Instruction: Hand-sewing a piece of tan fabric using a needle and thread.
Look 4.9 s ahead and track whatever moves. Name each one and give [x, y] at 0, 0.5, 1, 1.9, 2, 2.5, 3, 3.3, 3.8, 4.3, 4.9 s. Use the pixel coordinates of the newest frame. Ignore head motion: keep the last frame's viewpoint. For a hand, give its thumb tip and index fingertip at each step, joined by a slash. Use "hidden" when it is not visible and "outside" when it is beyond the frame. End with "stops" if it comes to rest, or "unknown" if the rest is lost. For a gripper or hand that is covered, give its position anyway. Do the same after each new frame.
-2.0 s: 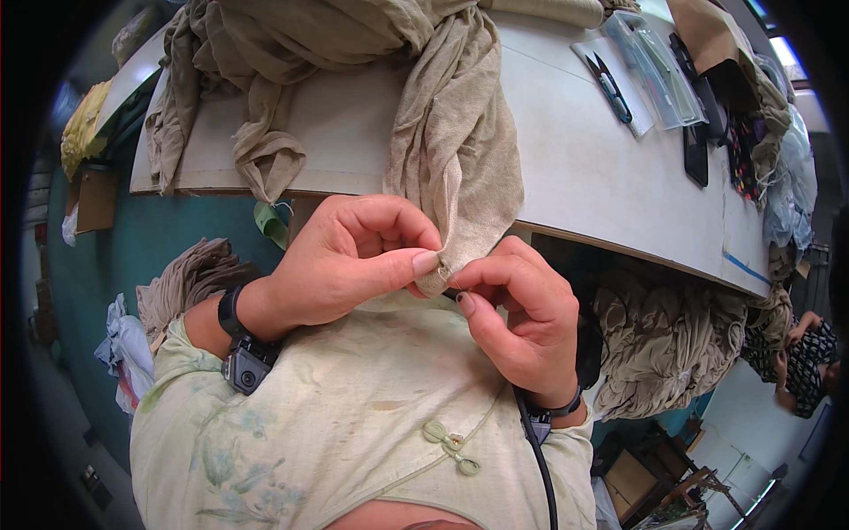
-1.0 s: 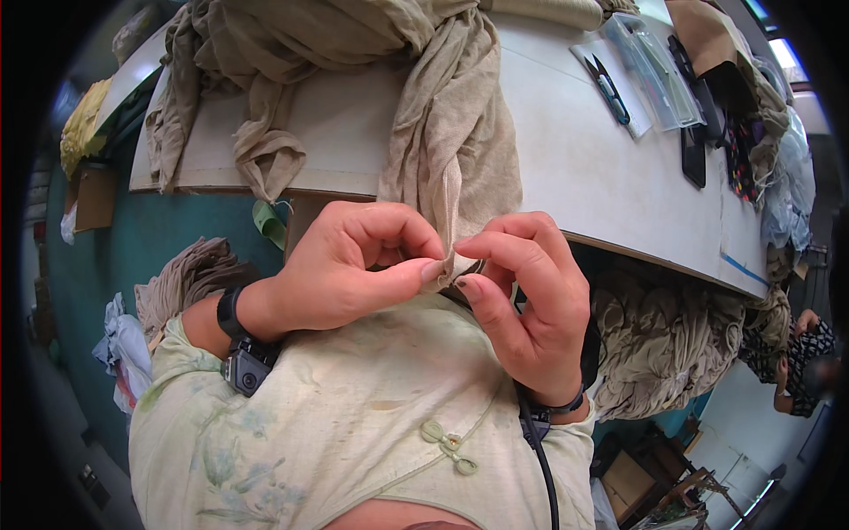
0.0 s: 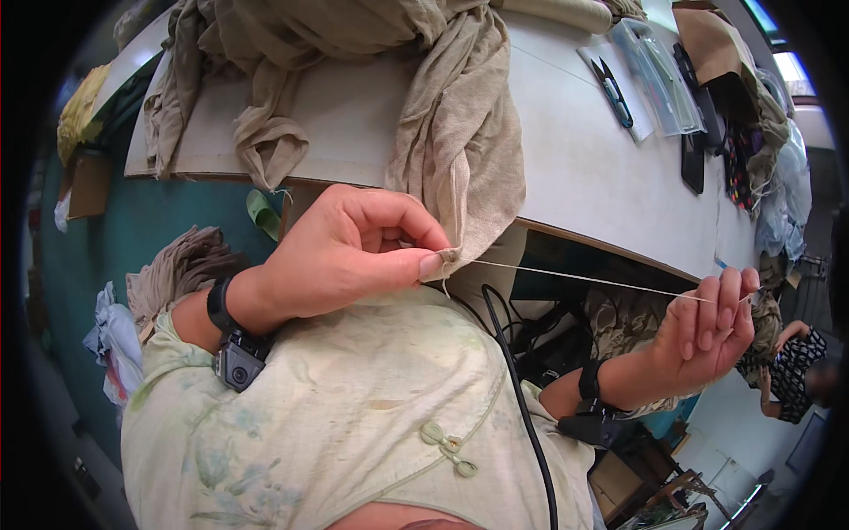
sewing needle with thread: [743, 298] [756, 294] [598, 281] [466, 285] [467, 285] [464, 284] [462, 282] [463, 282] [465, 279] [465, 286] [524, 268]
right hand: [750, 299]/[748, 280] [740, 300]/[746, 287] [617, 282]/[614, 267] [483, 308]/[477, 296] [483, 307]/[479, 296] [479, 307]/[477, 296] [476, 307]/[475, 296] [479, 305]/[475, 295] [481, 299]/[476, 292] [481, 308]/[477, 297] [519, 276]/[517, 262]

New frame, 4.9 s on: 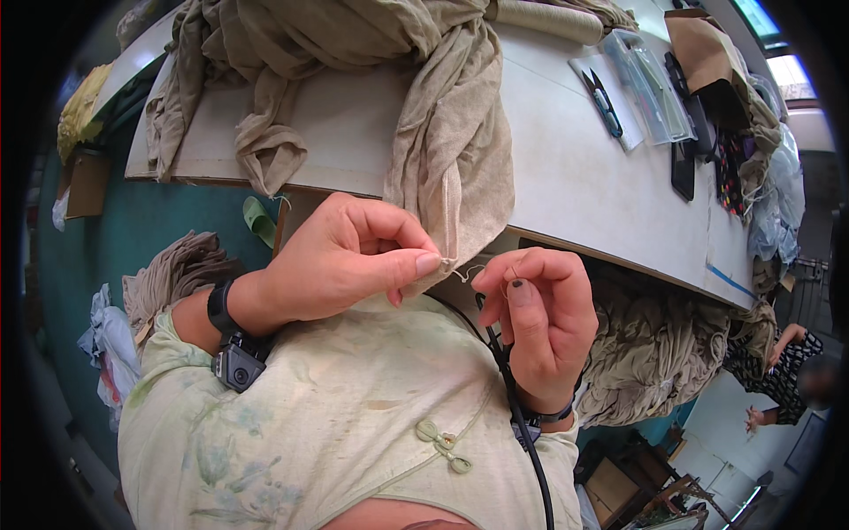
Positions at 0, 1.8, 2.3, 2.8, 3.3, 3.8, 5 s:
sewing needle with thread: [513, 273] [457, 284] [455, 282] [453, 280] [453, 280] [456, 268] [746, 400]
right hand: [509, 281]/[507, 267] [476, 302]/[476, 289] [473, 302]/[472, 290] [467, 299]/[469, 288] [466, 299]/[467, 288] [462, 283]/[472, 258] [742, 406]/[743, 403]

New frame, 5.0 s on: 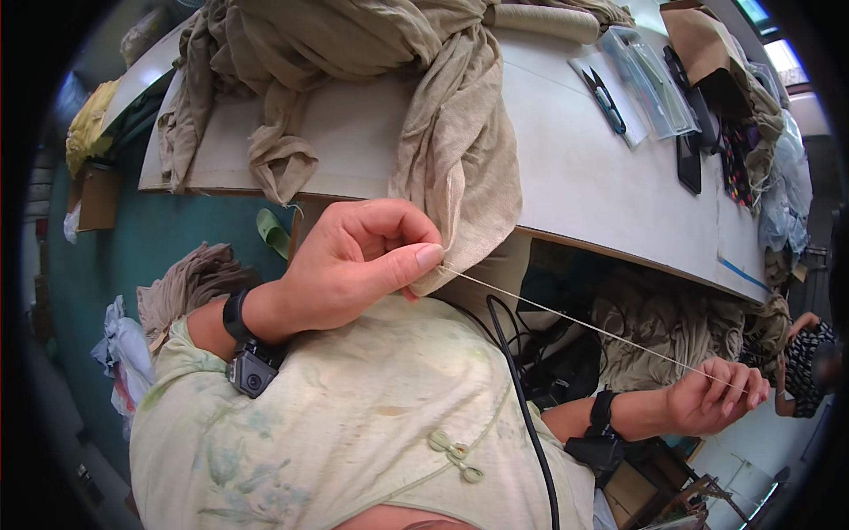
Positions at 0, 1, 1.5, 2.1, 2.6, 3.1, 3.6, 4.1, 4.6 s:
sewing needle with thread: [761, 391] [652, 304] [446, 288] [444, 285] [443, 285] [442, 280] [442, 277] [441, 274] [447, 269]
right hand: [758, 398]/[759, 395] [652, 307]/[649, 292] [468, 304]/[460, 289] [471, 298]/[455, 288] [467, 296]/[454, 288] [459, 296]/[454, 282] [456, 296]/[453, 277] [456, 294]/[454, 272] [457, 287]/[465, 258]

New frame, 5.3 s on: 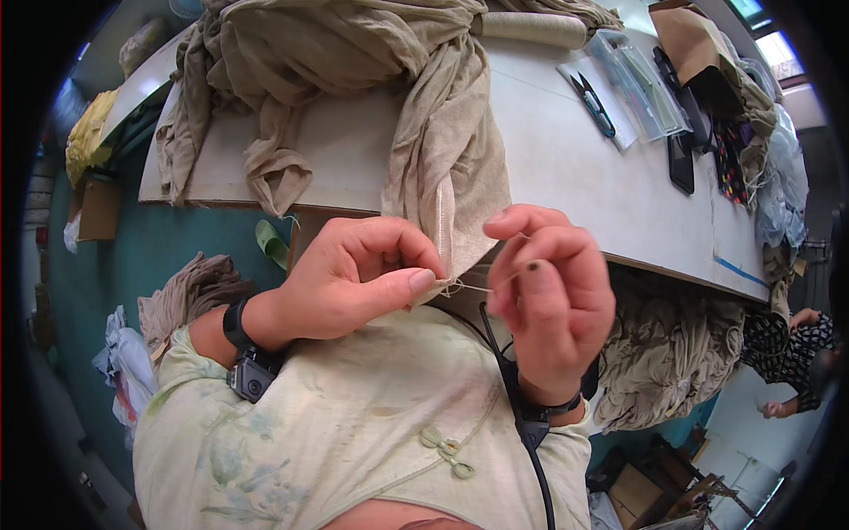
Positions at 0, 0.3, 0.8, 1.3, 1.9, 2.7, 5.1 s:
sewing needle with thread: [519, 272] [751, 303] [765, 319] [461, 293] [452, 292] stops
right hand: [512, 273]/[515, 262] [747, 306]/[749, 293] [758, 321]/[760, 311] [476, 313]/[470, 301] [469, 313]/[464, 303] stops

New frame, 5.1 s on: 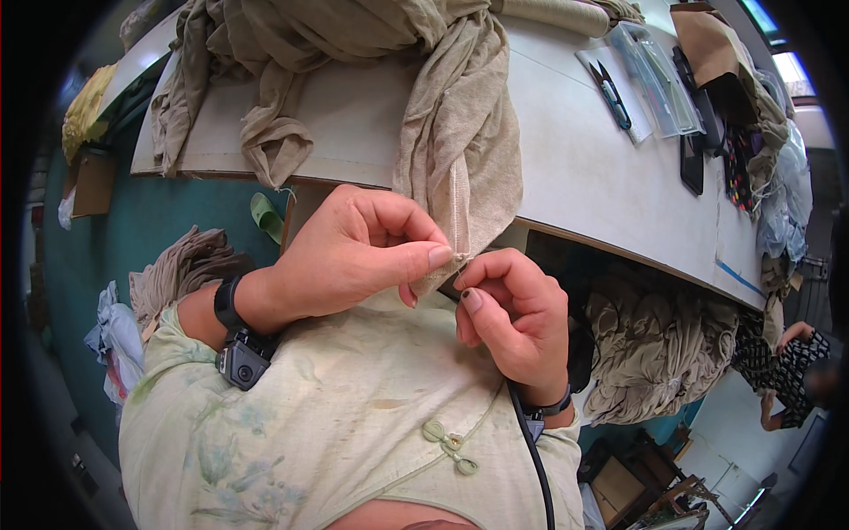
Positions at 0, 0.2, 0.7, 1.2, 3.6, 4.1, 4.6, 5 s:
sewing needle with thread: [460, 272] [460, 271] [459, 271] [459, 270] [460, 272] [459, 271] [459, 270] [457, 249]

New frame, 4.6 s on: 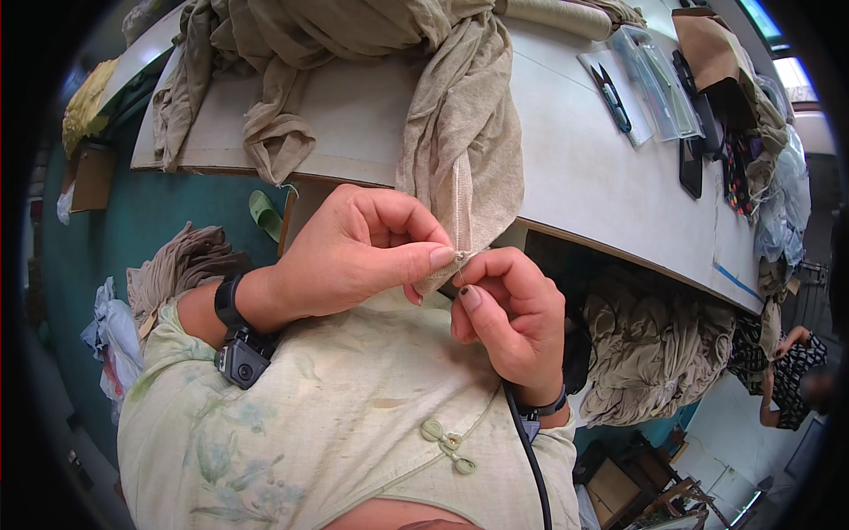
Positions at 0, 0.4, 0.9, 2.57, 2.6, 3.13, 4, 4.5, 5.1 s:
sewing needle with thread: [459, 269] [459, 248] [759, 365] [537, 316] [505, 308] [452, 283] [453, 275] stops
right hand: [470, 293]/[465, 281] [474, 261]/[484, 237] [767, 367]/[769, 349] [545, 311]/[541, 302] [526, 308]/[519, 299] [470, 303]/[462, 292] [469, 298]/[462, 288] unknown

